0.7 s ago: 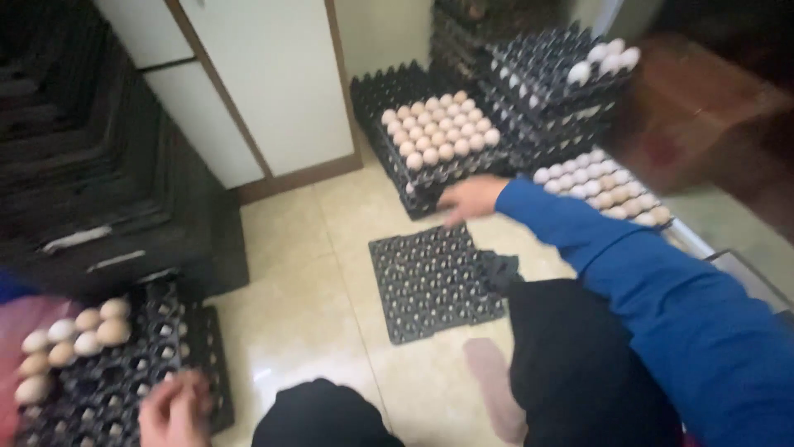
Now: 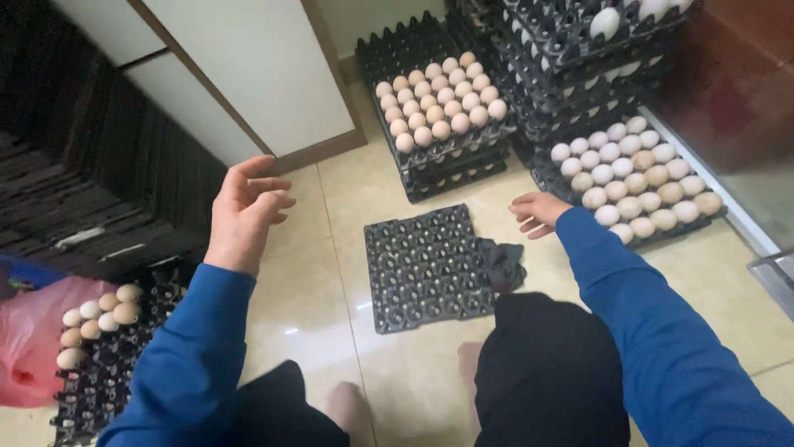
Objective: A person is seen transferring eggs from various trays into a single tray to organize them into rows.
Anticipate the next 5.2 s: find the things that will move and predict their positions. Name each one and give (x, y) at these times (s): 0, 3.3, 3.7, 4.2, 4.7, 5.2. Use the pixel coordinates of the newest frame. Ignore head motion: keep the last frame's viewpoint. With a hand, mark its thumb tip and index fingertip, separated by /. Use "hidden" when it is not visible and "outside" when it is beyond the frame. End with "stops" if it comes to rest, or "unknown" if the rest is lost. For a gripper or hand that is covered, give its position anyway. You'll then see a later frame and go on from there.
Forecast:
black plastic egg tray: (428, 268) (300, 285) (290, 279) (290, 279) (304, 281) (321, 265)
left hand: (281, 193)/(266, 156) (257, 315)/(238, 316) (334, 263)/(335, 258) (373, 261)/(360, 241) (353, 317)/(345, 284) (393, 255)/(385, 236)
right hand: (508, 207)/(514, 202) (453, 294)/(448, 305) (456, 273)/(454, 281) (463, 272)/(458, 269) (441, 273)/(440, 274) (455, 262)/(450, 254)

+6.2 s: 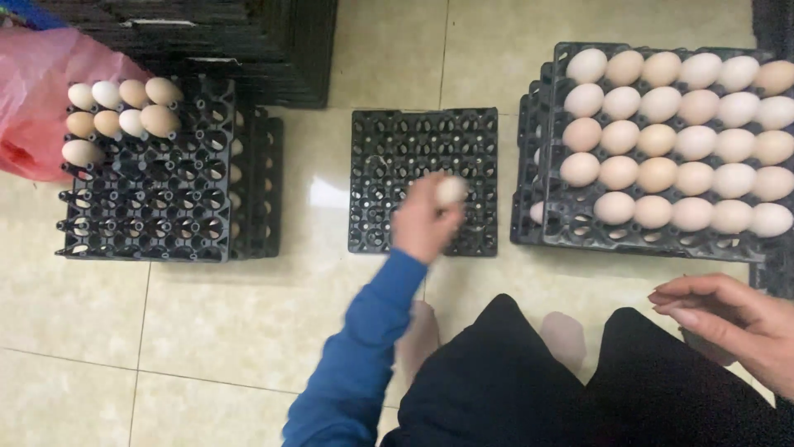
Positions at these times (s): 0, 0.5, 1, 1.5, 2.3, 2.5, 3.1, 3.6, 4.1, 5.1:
pale brown egg: (449, 190) (361, 224) (363, 224) (369, 221) (362, 226) stops
pale brown egg: (614, 207) (614, 207) (614, 207) (629, 200) (624, 202) (607, 207) (406, 214) (382, 224) stops
pale brown egg: (653, 211) (653, 211) (653, 211) (653, 211) (653, 211) (653, 211) (653, 211) (653, 211) (655, 205) (511, 243)
left hand: (459, 208)/(446, 178) (375, 231)/(356, 215) (370, 229)/(355, 213) (381, 228)/(360, 199) (591, 230)/(591, 181) (588, 236)/(588, 189) (414, 228)/(400, 201) (388, 237)/(381, 217) (407, 230)/(402, 203) (522, 260)/(508, 227)
right hand: (679, 315)/(656, 292) (654, 311)/(637, 294) (627, 287)/(619, 272) (623, 235)/(633, 199) (599, 231)/(622, 187) (578, 240)/(603, 190) (612, 230)/(622, 188) (682, 226)/(697, 191) (646, 234)/(656, 197) (533, 260)/(532, 225)

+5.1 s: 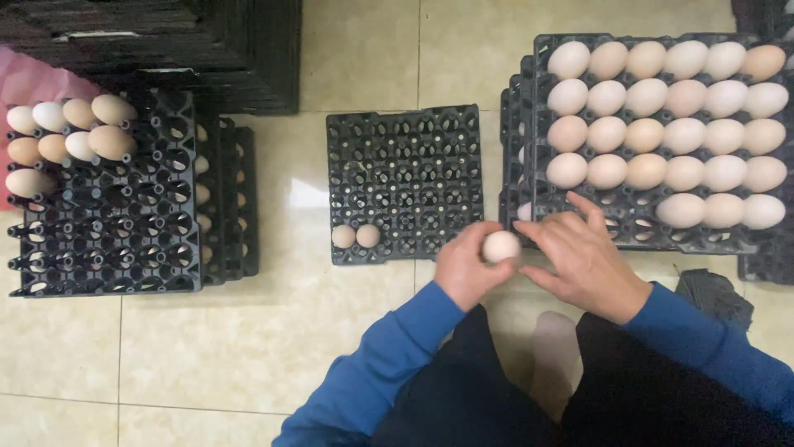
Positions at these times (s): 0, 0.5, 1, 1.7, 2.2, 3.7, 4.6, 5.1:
pale brown egg: (500, 247) (394, 233) stops
pale brown egg: (681, 210) (681, 210) (673, 209) (598, 236) (457, 232) (423, 229) stops
pale brown egg: (722, 210) (722, 210) (722, 210) (722, 210) (722, 210) (639, 214) (441, 231) (447, 229)
left hand: (512, 260)/(496, 226) (399, 246)/(393, 231) (399, 249)/(398, 225) (580, 263)/(565, 212) (468, 245)/(456, 215) (553, 260)/(550, 214) (447, 244)/(443, 236) (445, 245)/(450, 218)
right hand: (523, 262)/(520, 226) (691, 201)/(709, 177) (674, 234)/(683, 197) (582, 257)/(599, 210) (617, 229)/(640, 183) (626, 232)/(644, 188) (707, 199)/(732, 173) (737, 208)/(771, 198)

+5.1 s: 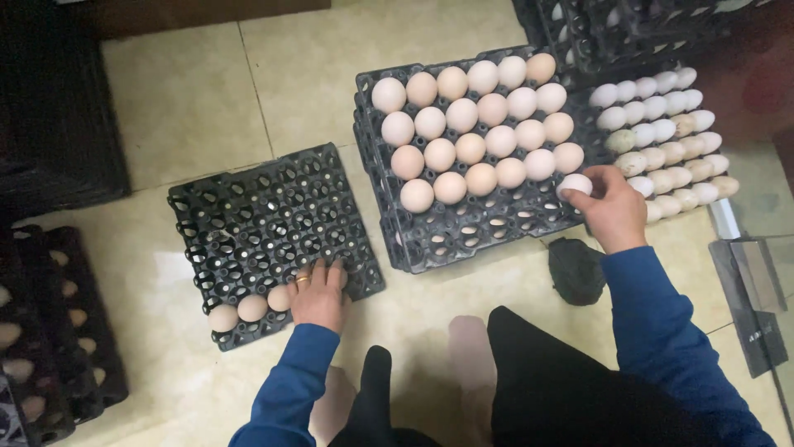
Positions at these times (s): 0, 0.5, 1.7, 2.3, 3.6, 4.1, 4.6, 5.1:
pale pinkish egg: (574, 187) (522, 217) hidden (360, 273) stops
pale brown egg: (567, 156) (567, 156) (567, 156) (575, 163) (357, 247) (354, 249) (347, 250) (347, 250)
pale pinkish egg: (538, 164) (538, 164) (538, 164) (538, 164) (538, 164) (541, 171) (526, 196) (402, 285)
left hand: (342, 292)/(338, 264) (464, 285)/(466, 240) (355, 275)/(360, 264) (419, 278)/(430, 252) (357, 256)/(357, 235) (357, 268)/(350, 242) (402, 271)/(401, 237) (410, 297)/(406, 261)
right hand: (564, 192)/(585, 177) (520, 235)/(547, 178) (578, 170)/(594, 148) (568, 174)/(593, 151) (570, 183)/(590, 152) (541, 179)/(553, 157) (527, 204)/(549, 164) (430, 300)/(420, 233)

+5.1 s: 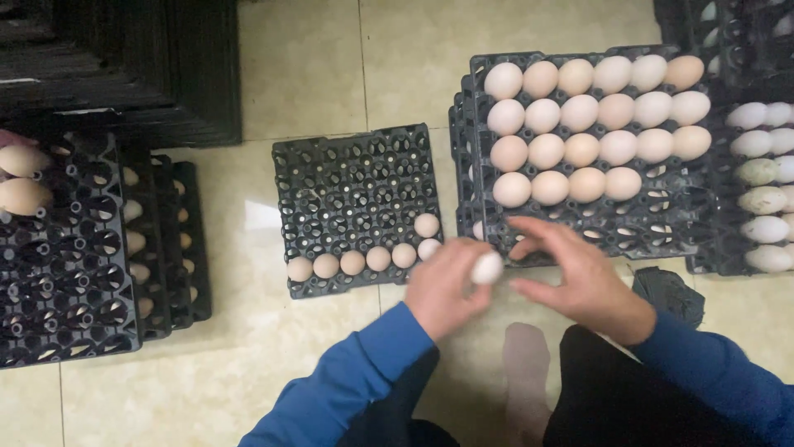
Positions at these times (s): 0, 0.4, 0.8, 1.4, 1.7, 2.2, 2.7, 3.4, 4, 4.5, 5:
pale pinkish egg: (485, 267) (409, 231) (407, 229) (399, 229) stops
pale brown egg: (622, 183) (622, 183) (629, 185) (650, 182) (536, 264) (400, 245) (379, 233) (372, 232) stops
tan brown egg: (587, 185) (587, 185) (587, 185) (587, 185) (587, 185) (587, 185) (587, 185) (608, 184) (478, 281) (352, 235) (351, 235)
left hand: (487, 282)/(491, 245) (408, 248)/(411, 216) (399, 242)/(408, 219) (424, 253)/(431, 229) (529, 305)/(535, 246) (409, 254)/(404, 231) (380, 247)/(377, 224) (413, 250)/(410, 219) (485, 304)/(491, 260) (361, 244)/(348, 222) (359, 249)/(348, 223)
right hand: (511, 289)/(514, 219) (643, 201)/(660, 166) (640, 194)/(650, 178) (640, 190)/(664, 164) (533, 282)/(540, 216) (525, 261)/(528, 212) (642, 187)/(657, 163) (605, 195)/(625, 169) (497, 297)/(494, 236) (545, 243)/(547, 202) (573, 200)/(584, 177)

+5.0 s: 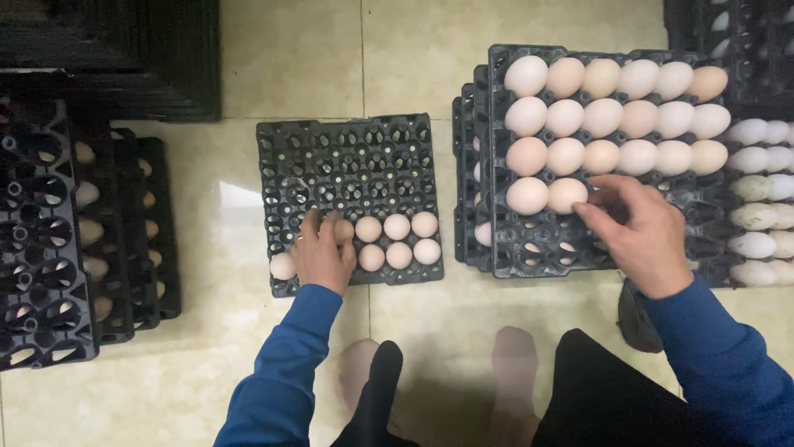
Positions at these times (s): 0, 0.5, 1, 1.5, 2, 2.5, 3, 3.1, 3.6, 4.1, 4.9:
pale brown egg: (567, 195) (588, 198) (492, 289) (307, 232) (311, 234) (306, 237) (306, 237) (306, 237) (306, 237) (306, 237) hidden
pale brown egg: (527, 195) (527, 195) (527, 195) (527, 195) (527, 195) (525, 197) (496, 278) (489, 288) (277, 239) (278, 238) (269, 237)
left hand: (347, 244)/(337, 216) (438, 280)/(449, 255) (485, 316)/(502, 269) (318, 242)/(302, 217) (320, 243)/(305, 222) (394, 268)/(398, 241) (494, 306)/(498, 250) (486, 316)/(499, 264) (294, 251)/(274, 224) (291, 247)/(272, 224) (331, 244)/(320, 214)
right hand: (582, 207)/(594, 184) (581, 211)/(597, 182) (491, 305)/(492, 235) (516, 274)/(516, 231) (561, 218)/(566, 186) (518, 208)/(538, 182) (500, 296)/(503, 225) (487, 303)/(487, 228) (492, 284)/(494, 225) (500, 278)/(501, 220) (700, 160)/(723, 144)

